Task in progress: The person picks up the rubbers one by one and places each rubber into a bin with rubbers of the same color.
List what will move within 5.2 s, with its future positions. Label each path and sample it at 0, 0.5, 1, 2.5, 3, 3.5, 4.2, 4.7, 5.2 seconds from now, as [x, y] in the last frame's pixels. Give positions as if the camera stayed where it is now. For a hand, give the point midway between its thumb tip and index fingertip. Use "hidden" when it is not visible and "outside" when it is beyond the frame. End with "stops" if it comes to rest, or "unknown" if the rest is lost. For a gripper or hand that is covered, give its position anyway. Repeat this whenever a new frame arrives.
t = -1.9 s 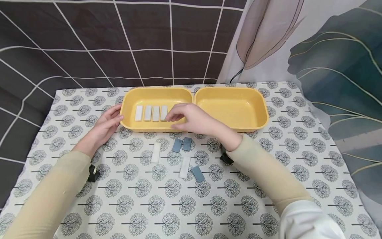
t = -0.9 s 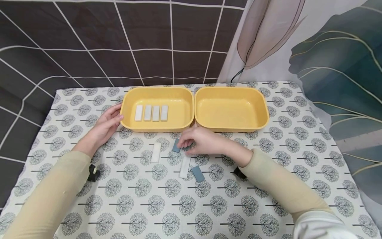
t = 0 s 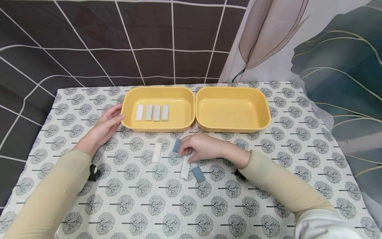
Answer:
white rectangular rubber: [185, 168] [186, 168] [186, 168] [184, 166] [182, 164] [184, 159] [182, 148] [177, 124] [176, 109]
right hand: [186, 161] [187, 163] [188, 163] [189, 164] [186, 164] [183, 163] [181, 148] [177, 121] [177, 103]

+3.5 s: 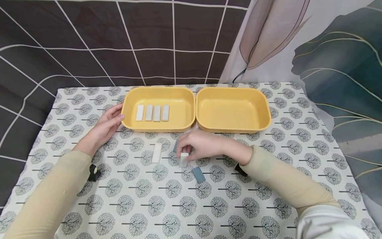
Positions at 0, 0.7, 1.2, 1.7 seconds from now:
white rectangular rubber: [184, 159] [182, 148] [178, 125] [176, 109]
right hand: [183, 163] [181, 148] [178, 122] [177, 104]

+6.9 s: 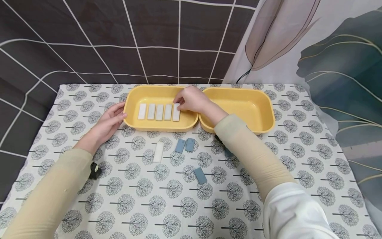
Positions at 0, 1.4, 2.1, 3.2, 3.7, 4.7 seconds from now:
right hand: [177, 105] [176, 105] [166, 109] [158, 147] stops

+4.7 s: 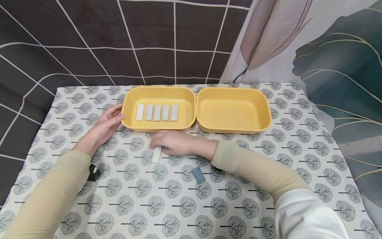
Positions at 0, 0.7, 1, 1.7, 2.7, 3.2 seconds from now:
white rectangular rubber: [156, 153] [157, 157] [157, 159] [158, 157] [175, 109] [183, 103]
right hand: [156, 149] [160, 156] [161, 159] [160, 157] [175, 104] [184, 97]

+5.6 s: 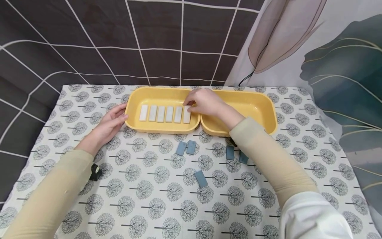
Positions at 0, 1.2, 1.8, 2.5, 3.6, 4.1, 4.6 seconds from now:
right hand: [188, 107] [188, 107] [188, 106] [187, 106] [213, 101] [251, 102] [274, 106]

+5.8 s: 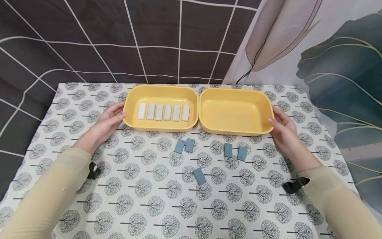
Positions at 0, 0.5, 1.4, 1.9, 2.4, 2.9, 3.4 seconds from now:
left hand: [128, 107] [128, 107] [116, 107] [151, 130] [173, 143] [183, 149] [184, 145]

